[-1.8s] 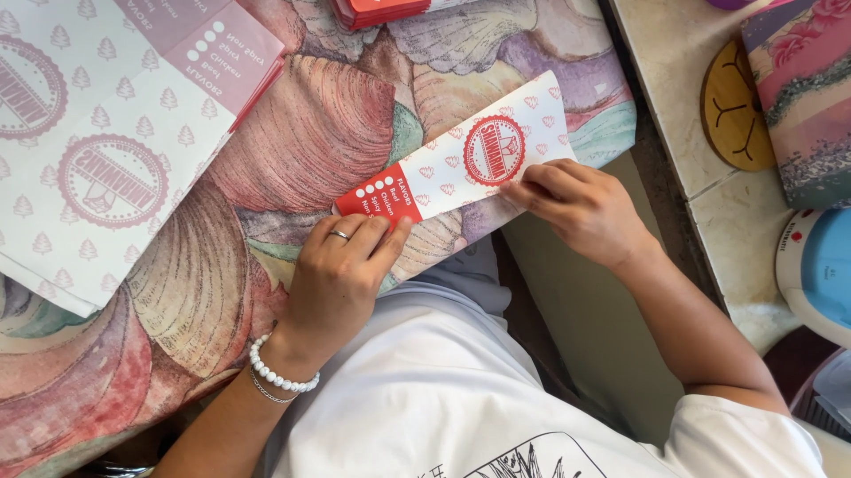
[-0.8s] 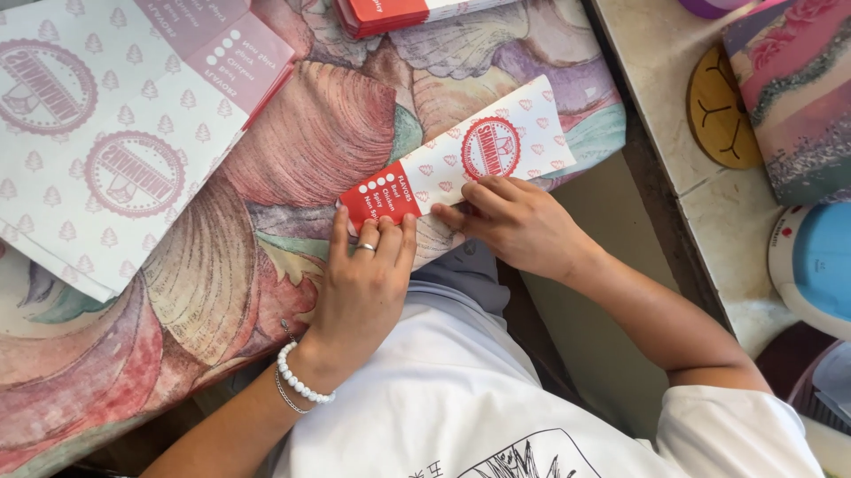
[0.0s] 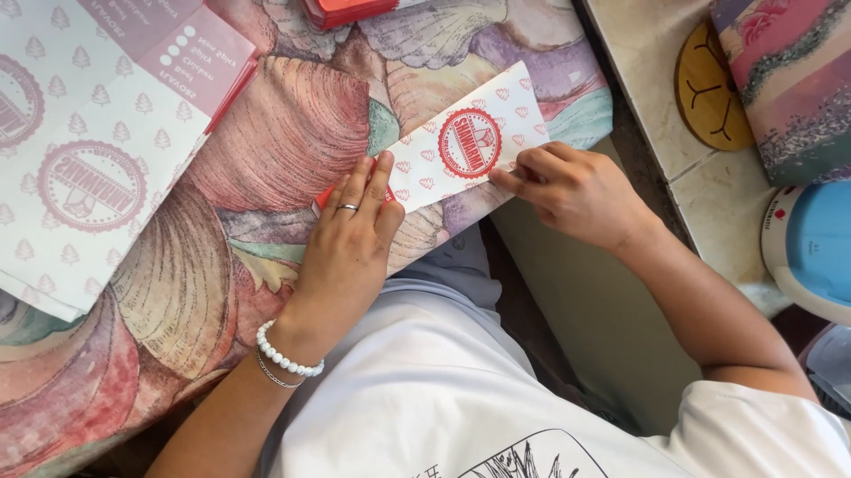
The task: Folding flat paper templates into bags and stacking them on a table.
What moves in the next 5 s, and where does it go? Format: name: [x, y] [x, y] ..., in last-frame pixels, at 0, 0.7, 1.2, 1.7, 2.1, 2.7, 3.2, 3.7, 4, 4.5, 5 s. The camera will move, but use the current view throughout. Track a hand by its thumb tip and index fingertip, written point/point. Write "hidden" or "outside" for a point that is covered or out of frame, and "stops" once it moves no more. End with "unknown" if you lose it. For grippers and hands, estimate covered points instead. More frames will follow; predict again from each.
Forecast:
left hand: [387, 219]/[386, 217] [388, 232]/[433, 192] [382, 224]/[426, 188] [382, 225]/[397, 215] [386, 223]/[397, 215] [378, 220]/[393, 215] [380, 213]/[386, 205] [387, 224]/[414, 202] [380, 229]/[425, 198] [362, 224]/[404, 195] [366, 213]/[389, 143]
right hand: [520, 179]/[502, 178] [544, 76]/[512, 70] [498, 177]/[472, 179] [490, 177]/[474, 178] [442, 196]/[432, 197] [482, 183]/[474, 181] [504, 173]/[504, 173] [414, 164]/[387, 146] [518, 86]/[490, 82] [520, 168]/[512, 174] [523, 112]/[544, 69]

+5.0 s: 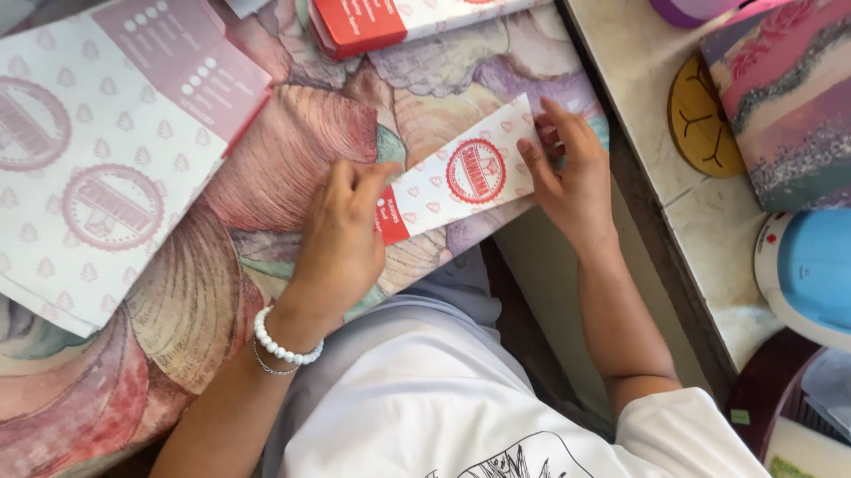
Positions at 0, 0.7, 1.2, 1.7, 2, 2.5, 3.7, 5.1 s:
red and white folded paper bag: [449, 181] outside outside outside outside outside outside outside
left hand: [371, 233]/[396, 167] [402, 73]/outside [371, 67]/outside [365, 62]/outside [354, 43]/outside [368, 37]/[368, 36] [283, 155]/[276, 46] [87, 315]/[53, 307]
right hand: [524, 139]/[544, 100] outside [488, 28]/outside [513, 29]/outside [472, 23]/outside [433, 41]/[411, 44] outside [103, 290]/[93, 284]

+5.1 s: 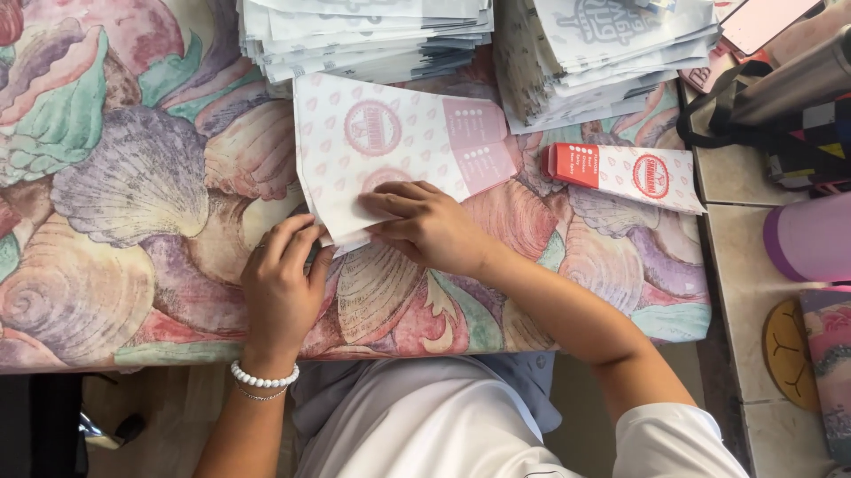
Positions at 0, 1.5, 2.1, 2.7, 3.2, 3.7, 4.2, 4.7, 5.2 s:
pink and white printed paper templates: [392, 153] [391, 149] [497, 254] [577, 244] [589, 234] [585, 240] [588, 244] [581, 249] [576, 255]
left hand: [334, 246]/[322, 231] [352, 208]/[337, 214] [464, 244]/[433, 255] [546, 229]/[539, 208] [555, 236]/[535, 218] [542, 228]/[524, 208] [532, 224]/[528, 213] [521, 234]/[518, 226] [521, 232]/[517, 232]
right hand: [374, 237]/[370, 230] [373, 217]/[385, 138] [491, 337]/[468, 325] [649, 281]/[708, 248] [639, 275]/[691, 243] [640, 276]/[685, 250] [633, 284]/[673, 258] [629, 285]/[664, 267] [629, 280]/[662, 255]

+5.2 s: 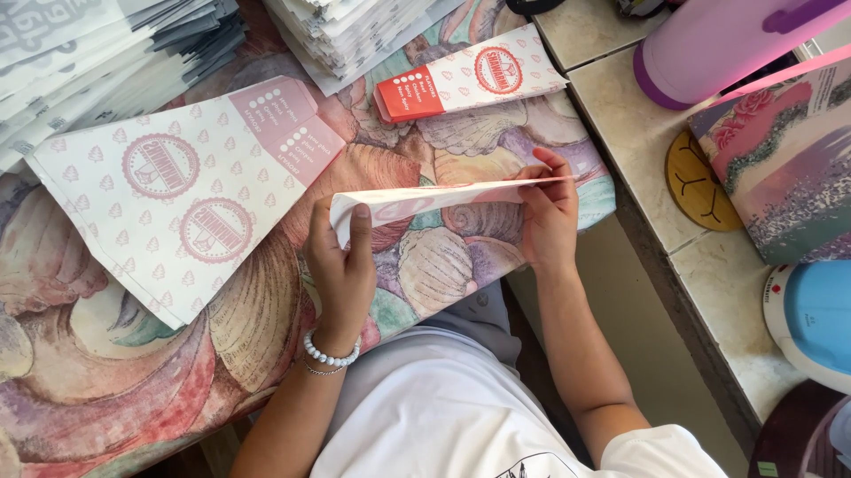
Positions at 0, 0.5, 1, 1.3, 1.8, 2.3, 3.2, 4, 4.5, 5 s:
pink and white printed paper templates: [443, 197] [443, 178] [440, 178] [444, 177] [447, 173] [450, 172] [434, 188] [447, 254] stops
left hand: [356, 209]/[362, 206] [356, 210]/[362, 199] [358, 210]/[370, 206] [361, 208]/[364, 211] [360, 207]/[369, 202] [363, 212]/[369, 206] [372, 226]/[382, 240] [365, 192]/[371, 200] [357, 201]/[362, 209] [357, 207]/[357, 217]
right hand: [519, 191]/[537, 152] [495, 151]/[516, 109] [474, 137]/[477, 133] [548, 158]/[638, 71] [532, 183]/[550, 136] [553, 168]/[614, 117] [470, 122]/[467, 127] [416, 193]/[418, 199] [421, 199]/[417, 205] [419, 208]/[400, 212]

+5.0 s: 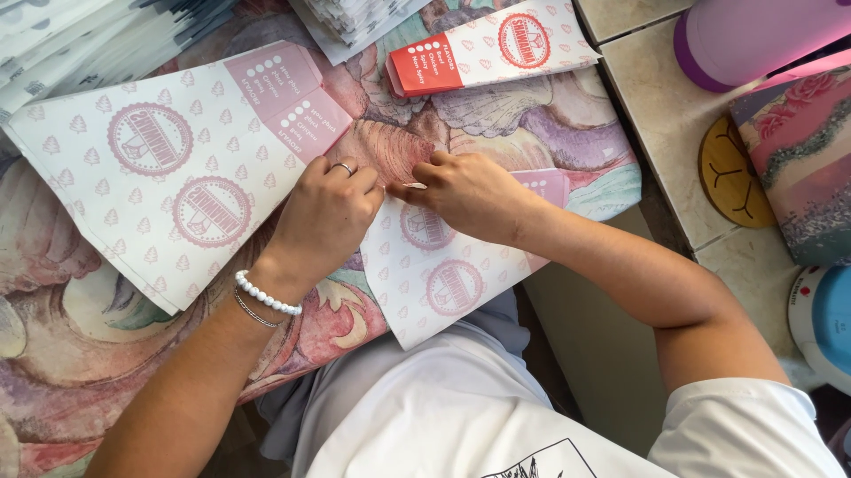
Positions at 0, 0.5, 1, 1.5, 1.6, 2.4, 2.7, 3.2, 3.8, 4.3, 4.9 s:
left hand: [365, 191]/[366, 202] [377, 217]/[396, 186] [386, 220]/[396, 187] [390, 224]/[413, 181] [390, 222]/[420, 181] [415, 224]/[443, 184] [430, 227]/[438, 195] [447, 221]/[476, 184] [455, 220]/[489, 180] [435, 208]/[449, 178] [415, 217]/[435, 183]
right hand: [432, 194]/[411, 197] [434, 189]/[420, 201] [522, 173]/[504, 177] [517, 186]/[488, 183] [512, 190]/[483, 185] [522, 187]/[475, 189] [534, 191]/[527, 189] [531, 194]/[505, 190] [536, 214]/[509, 181] [543, 210]/[519, 181] [535, 221]/[493, 180]

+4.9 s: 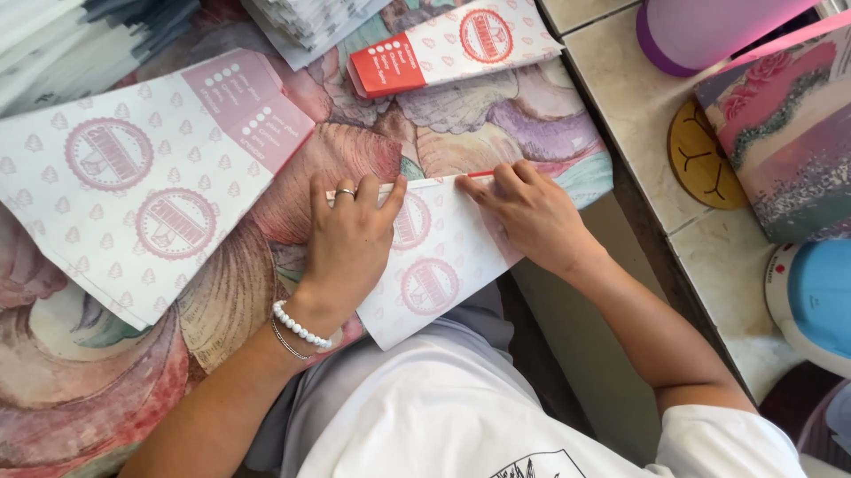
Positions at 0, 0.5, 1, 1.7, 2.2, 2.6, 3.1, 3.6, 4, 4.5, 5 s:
pink and white printed paper templates: [437, 243] [440, 245] [443, 242] [460, 134] [456, 187] [443, 185] [445, 185] [444, 184] [444, 183] [453, 197] [465, 210]
left hand: [385, 218]/[402, 183] [415, 217]/[410, 193] [435, 204]/[435, 190] [383, 169]/[385, 166] [354, 201]/[335, 161] [338, 197]/[336, 192] [339, 200]/[344, 192] [342, 199]/[347, 190] [342, 201]/[349, 190] [374, 253]/[384, 241] [382, 271]/[389, 262]
right hand: [508, 215]/[462, 177] [507, 190]/[486, 171] [583, 142]/[589, 104] [484, 153]/[496, 126] [430, 160]/[429, 149] [405, 191]/[401, 175] [402, 283]/[400, 275] [389, 283]/[385, 276] [385, 281]/[382, 276] [402, 293]/[381, 276] [421, 268]/[420, 268]

